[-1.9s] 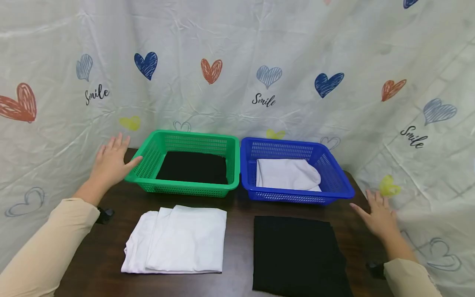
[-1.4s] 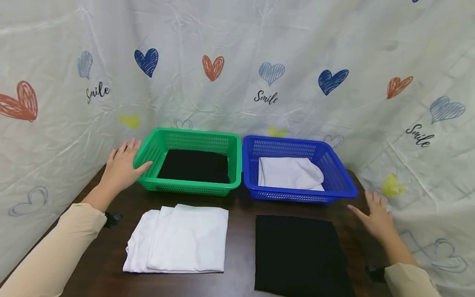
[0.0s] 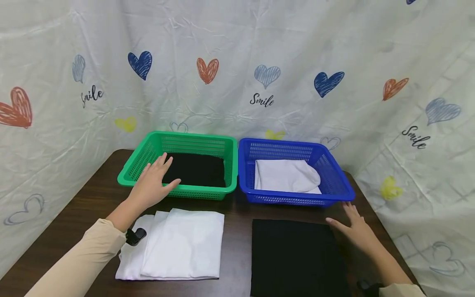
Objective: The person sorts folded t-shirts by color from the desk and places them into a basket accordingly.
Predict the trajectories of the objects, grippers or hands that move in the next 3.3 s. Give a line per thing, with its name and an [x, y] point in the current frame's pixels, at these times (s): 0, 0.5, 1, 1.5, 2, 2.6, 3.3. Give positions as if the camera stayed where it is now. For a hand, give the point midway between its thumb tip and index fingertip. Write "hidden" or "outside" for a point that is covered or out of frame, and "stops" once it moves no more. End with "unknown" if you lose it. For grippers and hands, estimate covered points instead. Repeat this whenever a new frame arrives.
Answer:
left hand: [181, 169] [196, 176] [215, 182] [228, 189] [241, 200] [252, 217] [261, 240]
right hand: [344, 209] [340, 215] [339, 217] [337, 222] [336, 231] [334, 239] [339, 240]

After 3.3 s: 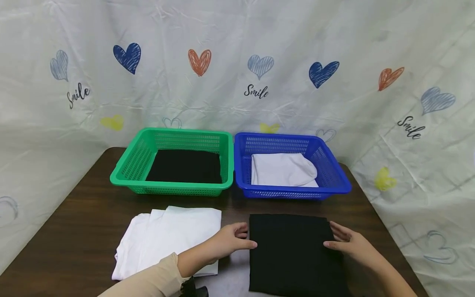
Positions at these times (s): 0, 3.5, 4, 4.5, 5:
folded black t-shirt: [294, 252] [288, 245] [285, 235] [277, 225] [264, 206]
left hand: [258, 236] [261, 226] [252, 215] [243, 203] [233, 188]

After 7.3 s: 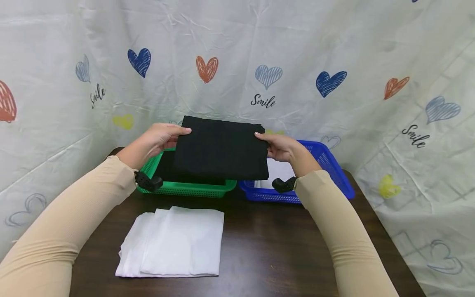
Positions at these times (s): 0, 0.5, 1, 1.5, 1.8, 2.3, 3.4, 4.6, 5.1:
folded black t-shirt: [221, 148] [200, 146] [188, 140] [187, 143] [187, 146] [186, 152] [190, 167] [189, 172] [190, 173]
left hand: [195, 130] [177, 126] [165, 123] [165, 126] [165, 129] [164, 135] [167, 151] [170, 158] [167, 160]
right hand: [260, 136] [243, 136] [230, 131] [227, 135] [227, 137] [226, 143] [226, 160] [224, 165] [225, 160]

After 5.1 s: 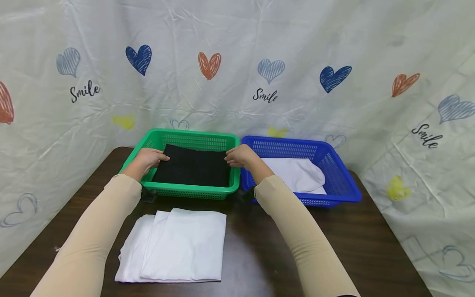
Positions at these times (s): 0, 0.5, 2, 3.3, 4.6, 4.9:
left hand: [171, 155] [168, 158] [141, 183] [132, 222] [135, 233] [134, 232]
right hand: [228, 155] [240, 160] [244, 193] [237, 236] [227, 239] [226, 240]

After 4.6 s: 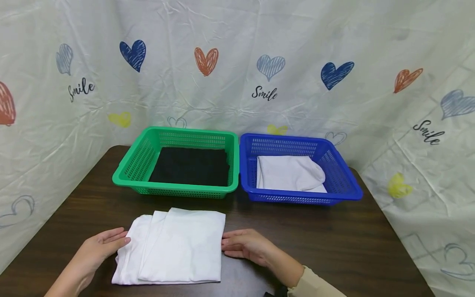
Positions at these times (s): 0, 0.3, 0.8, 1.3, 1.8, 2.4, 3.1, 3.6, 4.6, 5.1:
folded white t-shirt: [173, 247] [173, 247] [173, 247] [173, 247] [172, 246] [171, 246] [171, 247] [171, 247] [179, 237] [187, 227]
left hand: [133, 234] [132, 234] [137, 237] [139, 236] [138, 236] [144, 235] [144, 239] [145, 241] [149, 229] [154, 215]
right hand: [228, 240] [226, 240] [223, 247] [222, 245] [218, 245] [217, 244] [216, 243] [216, 242] [228, 233] [238, 220]

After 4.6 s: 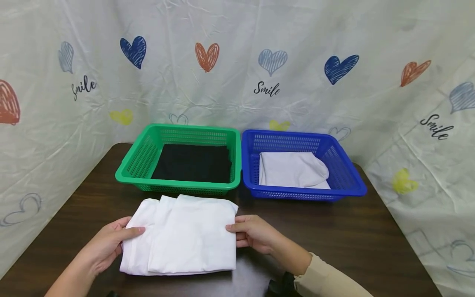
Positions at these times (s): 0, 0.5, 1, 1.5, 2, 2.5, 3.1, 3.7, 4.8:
folded white t-shirt: [182, 234] [190, 224] [209, 193] [230, 177] [244, 159] [256, 146] [276, 135] [286, 135] [294, 158]
left hand: [152, 226] [157, 212] [176, 182] [198, 165] [213, 145] [227, 131] [248, 120] [258, 123] [270, 148]
right hand: [230, 230] [239, 217] [259, 187] [279, 171] [291, 157] [302, 145] [321, 134] [327, 134] [331, 150]

